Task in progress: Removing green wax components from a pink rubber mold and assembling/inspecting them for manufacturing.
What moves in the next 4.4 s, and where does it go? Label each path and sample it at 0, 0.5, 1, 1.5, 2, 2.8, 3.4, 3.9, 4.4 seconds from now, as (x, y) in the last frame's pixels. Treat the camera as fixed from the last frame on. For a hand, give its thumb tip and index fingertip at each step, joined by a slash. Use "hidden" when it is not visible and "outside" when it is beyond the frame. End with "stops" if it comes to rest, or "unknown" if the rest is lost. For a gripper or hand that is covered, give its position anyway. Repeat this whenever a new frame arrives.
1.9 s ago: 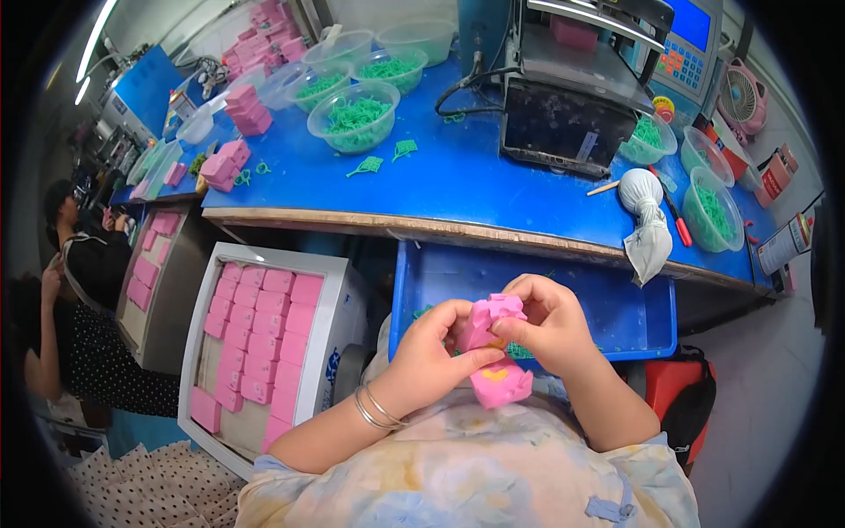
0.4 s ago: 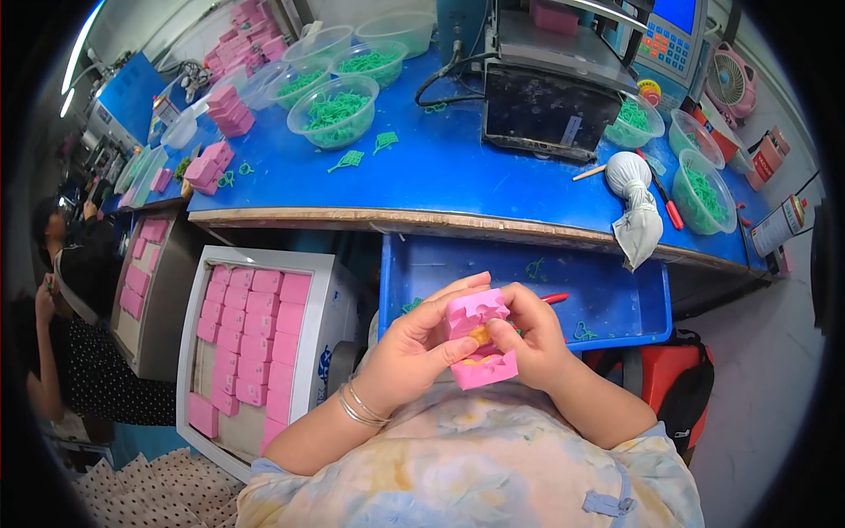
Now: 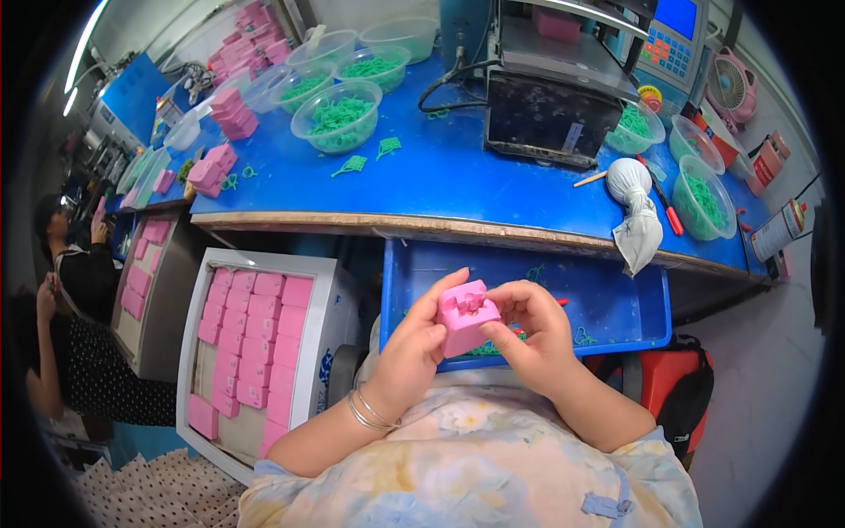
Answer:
pink rubber mold: (466, 318) (466, 320) (485, 331) (441, 189) (398, 170) (509, 274) (515, 235) (587, 59) (562, 29)
pink rubber mold: (556, 25) (556, 25) (556, 25) (556, 25) (589, 88) (477, 176) (477, 176) (468, 204) (471, 207)
clear plastic plate: (560, 57) (560, 57) (560, 57) (560, 57) (575, 143) (506, 285) (515, 302) (589, 110) (564, 56)
left hand: (454, 320)/(460, 274) (478, 340)/(474, 291) (494, 357)/(497, 305) (447, 220)/(445, 153) (426, 197)/(373, 127) (506, 326)/(505, 267) (467, 240)/(445, 196) (471, 237)/(456, 187) (469, 244)/(450, 195)
right hand: (481, 331)/(488, 300) (486, 323)/(496, 301) (486, 347)/(484, 311) (618, 82)/(573, 103) (635, 205)/(581, 169) (523, 371)/(498, 309) (563, 356)/(524, 309) (663, 146)/(597, 113) (615, 83)/(588, 89)

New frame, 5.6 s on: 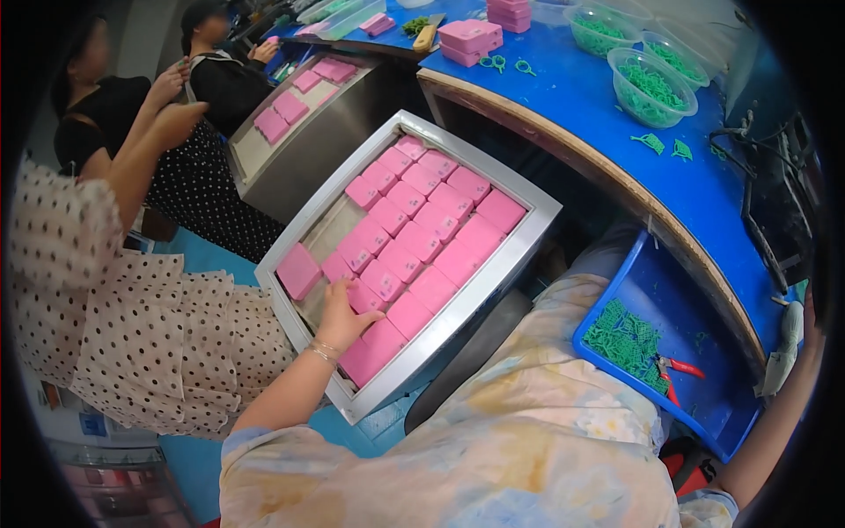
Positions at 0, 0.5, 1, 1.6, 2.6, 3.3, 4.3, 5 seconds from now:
pink rubber mold: (437, 164) (437, 164) (440, 163) (525, 199) (703, 329) (702, 302) (706, 328) (645, 362)
green wax ring: hidden hidden hidden hidden hidden hidden (701, 319) (649, 357)
left hand: (376, 316)/(352, 281) (418, 187)/(406, 175) (448, 177)/(414, 156) (524, 210)/(524, 183) (701, 332)/(699, 296) (687, 301)/(688, 261) (695, 334)/(712, 284) (659, 299)/(663, 347)

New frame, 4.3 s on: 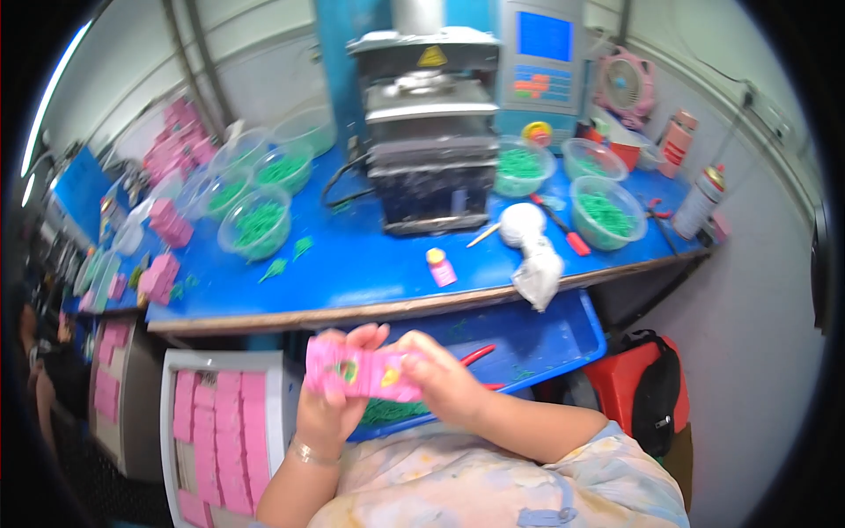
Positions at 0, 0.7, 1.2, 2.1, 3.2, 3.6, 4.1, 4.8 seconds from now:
pink rubber mold: (359, 371) (382, 412) (345, 415) (339, 410) (308, 406) (304, 412) (325, 407) (350, 388)
clear plastic bowl with a few green wax pieces: (305, 131) (305, 131) (300, 129) (284, 89) (194, 290) (190, 274) stops
green wax ring: (347, 371) (386, 405) (349, 411) hidden (299, 388) (299, 394) (332, 398) (335, 403)
left hand: (335, 392)/(350, 333) (349, 368)/(397, 386) (327, 388)/(361, 389) (330, 385)/(353, 385) (269, 367)/(307, 371) (269, 373)/(302, 377) (284, 366)/(329, 363) (379, 398)/(356, 360)
right hand: (397, 360)/(393, 361) (380, 326)/(387, 313) (292, 131)/(308, 121) (290, 103)/(300, 94) (229, 306)/(221, 287) (287, 371)/(279, 352) (348, 384)/(347, 386) (368, 427)/(359, 416)

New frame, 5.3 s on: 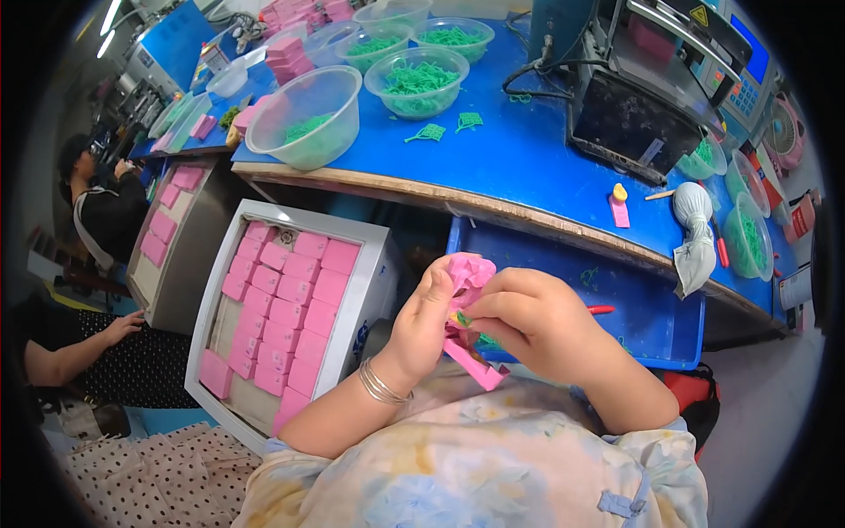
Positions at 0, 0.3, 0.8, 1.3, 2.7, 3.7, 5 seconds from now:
pink rubber mold: (469, 317) (472, 318) (476, 313) (533, 165) (549, 172) (549, 172) (507, 242)
green wax ring: (462, 318) (466, 319) (476, 319) (596, 254) (534, 293) (537, 273) hidden
left hand: (434, 267)/(482, 268) (434, 265)/(479, 260) (442, 276)/(469, 252) (558, 184)/(518, 136) (548, 311)/(554, 305) (530, 288)/(533, 295) (506, 218)/(526, 192)
right hand: (484, 330)/(475, 307) (485, 331)/(482, 321) (502, 328)/(500, 310) (623, 264)/(603, 292) (548, 320)/(548, 327) (555, 285)/(552, 281) (542, 325)/(530, 310)

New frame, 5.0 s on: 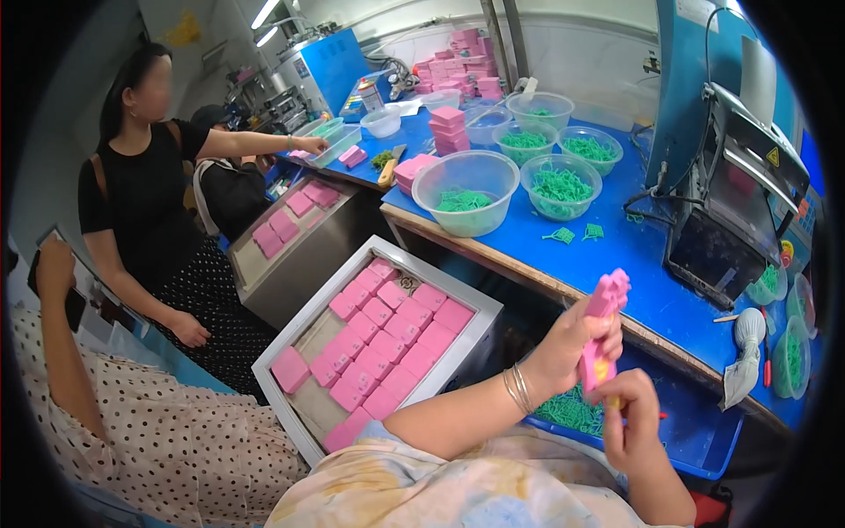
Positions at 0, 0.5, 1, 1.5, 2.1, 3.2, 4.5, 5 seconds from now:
pink rubber mold: (602, 337) (630, 393) (604, 403) (591, 396) (583, 425) (669, 310) (677, 311) (677, 311)
small pink mold insert with yellow tip: hidden (661, 384) (642, 383) hidden hidden hidden hidden hidden
green wax lattice piece: (562, 235) (562, 235) (562, 235) (562, 235) (562, 235) (563, 245) hidden (559, 406)
left hand: (607, 317)/(624, 301) (617, 396)/(627, 368) (601, 404)/(610, 374) (559, 392)/(581, 376) (582, 422)/(592, 399) (547, 249)/(542, 241) (560, 421)/(560, 420) (554, 421)/(572, 404)
right hand: (608, 408)/(605, 392) (626, 396)/(640, 381) (621, 406)/(634, 360) (627, 399)/(633, 381) (588, 417)/(608, 405) (685, 299)/(678, 286) (661, 377)/(661, 361) (629, 399)/(632, 391)

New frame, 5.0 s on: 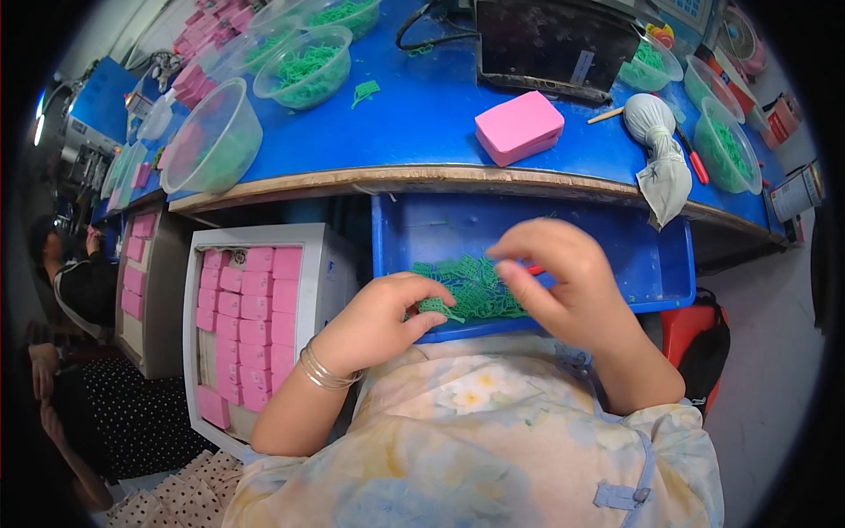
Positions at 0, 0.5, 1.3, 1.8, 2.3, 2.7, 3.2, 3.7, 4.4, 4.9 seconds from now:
green wax lattice piece: (434, 308) (445, 335) (447, 340) (445, 339) (457, 346) (450, 336) (458, 329) (455, 306) (454, 312) (448, 305)
left hand: (438, 327)/(449, 298) (454, 368)/(466, 321) (457, 357)/(474, 334) (456, 351)/(477, 318) (461, 363)/(486, 329) (451, 349)/(467, 320) (443, 344)/(455, 322) (466, 359)/(445, 261) (457, 351)/(446, 273) (454, 348)/(426, 255)
right hand: (508, 272)/(505, 260) (459, 368)/(460, 362) (455, 368)/(454, 360) (453, 364)/(460, 360) (456, 349)/(455, 341) (468, 335)/(468, 324) (478, 330)/(481, 320) (489, 329)/(495, 332) unknown

